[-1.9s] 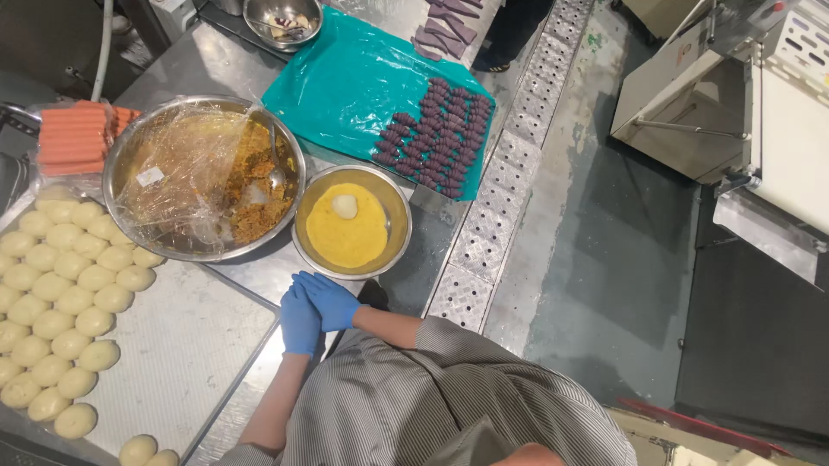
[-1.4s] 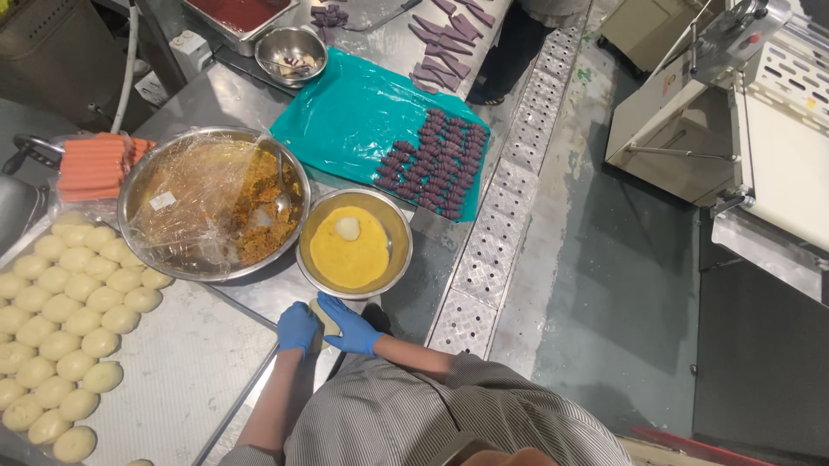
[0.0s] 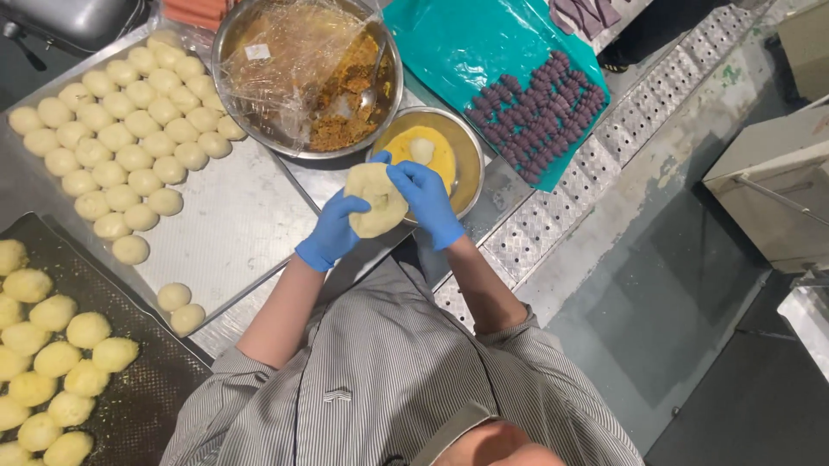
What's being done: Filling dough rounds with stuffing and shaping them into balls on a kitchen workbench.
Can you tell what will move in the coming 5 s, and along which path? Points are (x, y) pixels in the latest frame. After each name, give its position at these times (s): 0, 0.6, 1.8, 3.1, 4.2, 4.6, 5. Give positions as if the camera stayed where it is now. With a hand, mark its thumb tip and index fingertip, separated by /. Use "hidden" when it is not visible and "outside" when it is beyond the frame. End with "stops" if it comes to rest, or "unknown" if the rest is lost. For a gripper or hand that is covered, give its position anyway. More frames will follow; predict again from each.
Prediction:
pale dough piece: (374, 199) (320, 209) (271, 221) (315, 133) (358, 171) (380, 182) (377, 199)
metal spoon: (370, 91) (370, 91) (353, 120) (312, 122) (353, 104) stops
left hand: (365, 207)/(386, 161) (296, 223)/(315, 194) (246, 242)/(261, 207) (291, 140)/(309, 112) (360, 173)/(352, 136) (380, 185)/(379, 141) (370, 204)/(370, 154)
right hand: (392, 173)/(391, 183) (387, 86)/(390, 74) (375, 125)/(379, 124) (365, 141)/(357, 128) (385, 176)/(383, 156) (400, 184)/(399, 163) (393, 194)/(389, 169)

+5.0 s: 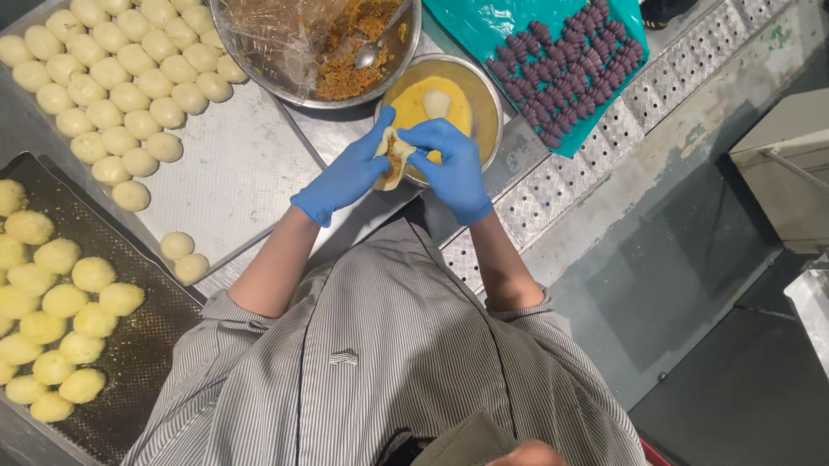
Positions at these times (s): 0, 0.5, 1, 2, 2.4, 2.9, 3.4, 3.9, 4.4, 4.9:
pale dough piece: (392, 158) (393, 156) (405, 133) (410, 154) (412, 155) (403, 166) (394, 161) (395, 154) (400, 138) (386, 103)
left hand: (385, 163)/(387, 107) (389, 162)/(400, 128) (381, 139)/(383, 132) (404, 154)/(409, 139) (407, 152)/(409, 104) (399, 131)/(426, 133) (389, 118)/(421, 132) (381, 114)/(411, 128) (382, 112)/(407, 103) (369, 98)/(375, 75)
right hand: (410, 154)/(408, 126) (417, 157)/(416, 127) (425, 143)/(421, 128) (421, 160)/(422, 141) (414, 157)/(422, 142) (411, 167)/(411, 141) (401, 184)/(394, 156) (398, 175)/(391, 138) (411, 149)/(412, 124) (391, 160)/(388, 123)

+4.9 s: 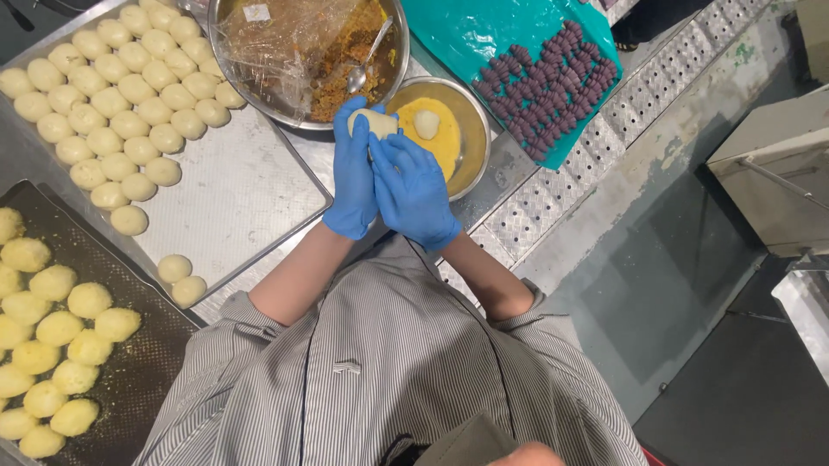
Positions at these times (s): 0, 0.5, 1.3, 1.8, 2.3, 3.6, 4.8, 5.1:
pale dough piece: (373, 127) (366, 121) (390, 151) (345, 203) (409, 138) (398, 142) stops
pale dough piece: (174, 268) (174, 268) (174, 268) (174, 268) (174, 268) (328, 211) (355, 202) (358, 191)
left hand: (357, 122)/(362, 102) (351, 117)/(349, 85) (370, 149)/(388, 108) (313, 147)/(375, 113) (316, 192)/(335, 181) (343, 215)/(334, 192) (354, 207)/(347, 171) (363, 202)/(351, 166)
right hand: (380, 177)/(375, 143) (387, 186)/(375, 162) (425, 156)/(423, 124) (335, 194)/(328, 155) (430, 132)/(426, 116) (359, 206)/(347, 198) (367, 208)/(356, 187) (367, 198)/(354, 172)

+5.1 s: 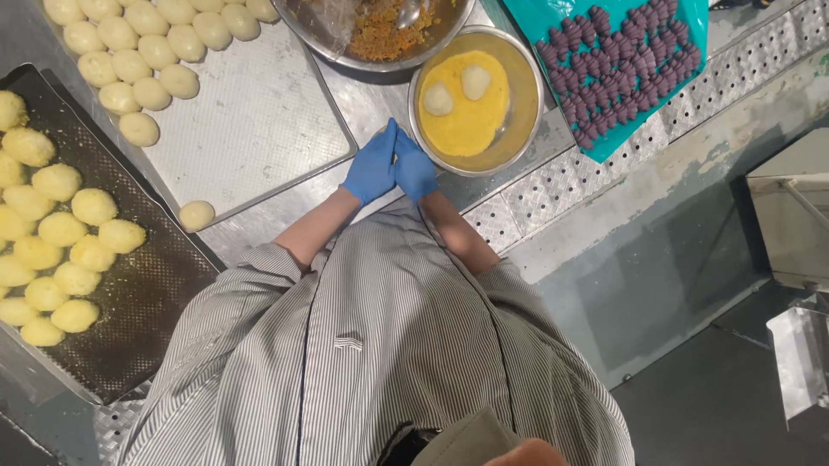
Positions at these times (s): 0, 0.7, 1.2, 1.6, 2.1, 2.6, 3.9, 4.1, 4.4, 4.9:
pale dough piece: (394, 158) (399, 128) (402, 149) (414, 146) (422, 148) hidden (427, 156) (412, 161) (413, 164) (427, 147)
left hand: (394, 164)/(388, 122) (382, 167)/(391, 122) (379, 198)/(384, 160) (385, 194)/(391, 166) (403, 166)/(398, 134) (408, 162)/(407, 123) (397, 192)/(399, 160) (384, 182)/(391, 172) (396, 137)/(401, 127) (405, 128)/(402, 121)
right hand: (398, 160)/(389, 129) (403, 157)/(399, 122) (389, 202)/(391, 161) (404, 191)/(399, 164) (401, 164)/(402, 142) (405, 158)/(406, 131) (398, 169)/(395, 152) (387, 166)/(387, 129) (393, 167)/(400, 123) (409, 162)/(430, 127)

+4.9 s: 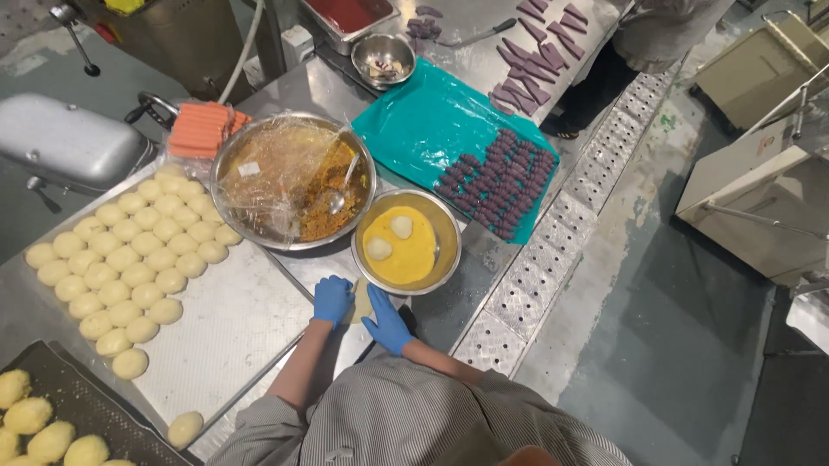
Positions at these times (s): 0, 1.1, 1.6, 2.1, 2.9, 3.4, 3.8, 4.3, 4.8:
pale dough piece: (361, 302) (372, 267) (324, 309) (286, 323) (280, 320) (275, 322) (274, 301) (299, 227) (277, 243)
metal spoon: (338, 197) (338, 197) (338, 197) (336, 216) (321, 220) (324, 241) (330, 240) (298, 220) (327, 220)
left hand: (352, 295)/(349, 290) (357, 280)/(368, 246) (306, 326)/(319, 294) (265, 345)/(282, 311) (263, 346)/(275, 312) (261, 345)/(270, 317) (252, 316)/(269, 288) (277, 234)/(291, 211) (266, 247)/(271, 229)
right hand: (363, 321)/(371, 286) (382, 236)/(382, 241) (335, 261)/(325, 241) (345, 193)/(352, 190) (341, 222)/(339, 222) (344, 237)/(340, 236) (346, 234)/(343, 233) (343, 236)/(327, 223) (349, 219)/(352, 218)

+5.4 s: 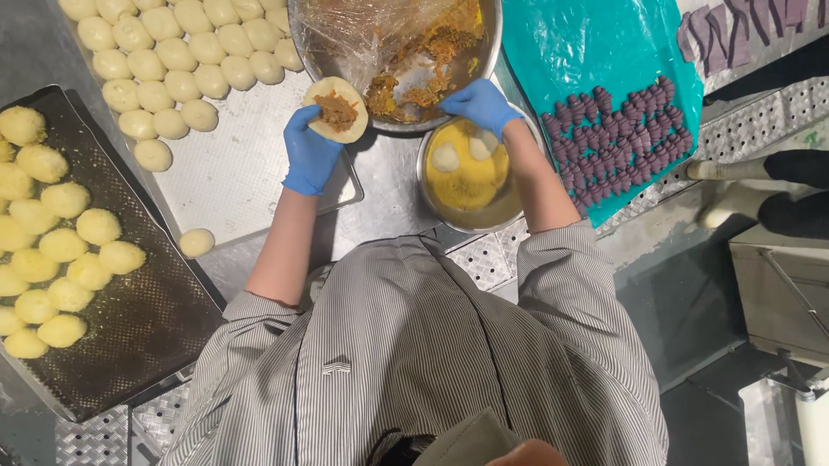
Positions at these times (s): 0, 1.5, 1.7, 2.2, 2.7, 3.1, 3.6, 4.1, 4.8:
pale dough piece: (335, 110) (409, 132) (419, 144) (422, 160) (413, 173) (389, 188) (362, 198) (362, 205) (362, 194)
metal spoon: (421, 105) (427, 62) stops
left hand: (312, 109)/(329, 85) (411, 137)/(404, 97) (423, 146)/(419, 109) (423, 158)/(423, 125) (421, 170)/(412, 125) (392, 176)/(389, 134) (365, 193)/(359, 143) (363, 206)/(369, 171) (362, 191)/(353, 160)
right hand: (445, 108)/(444, 104) (451, 152)/(454, 142) (451, 161)/(454, 146) (446, 172)/(441, 157) (437, 181)/(435, 165) (410, 189)/(406, 175) (382, 195)/(372, 182) (375, 204)/(362, 194) (375, 200)/(365, 192)

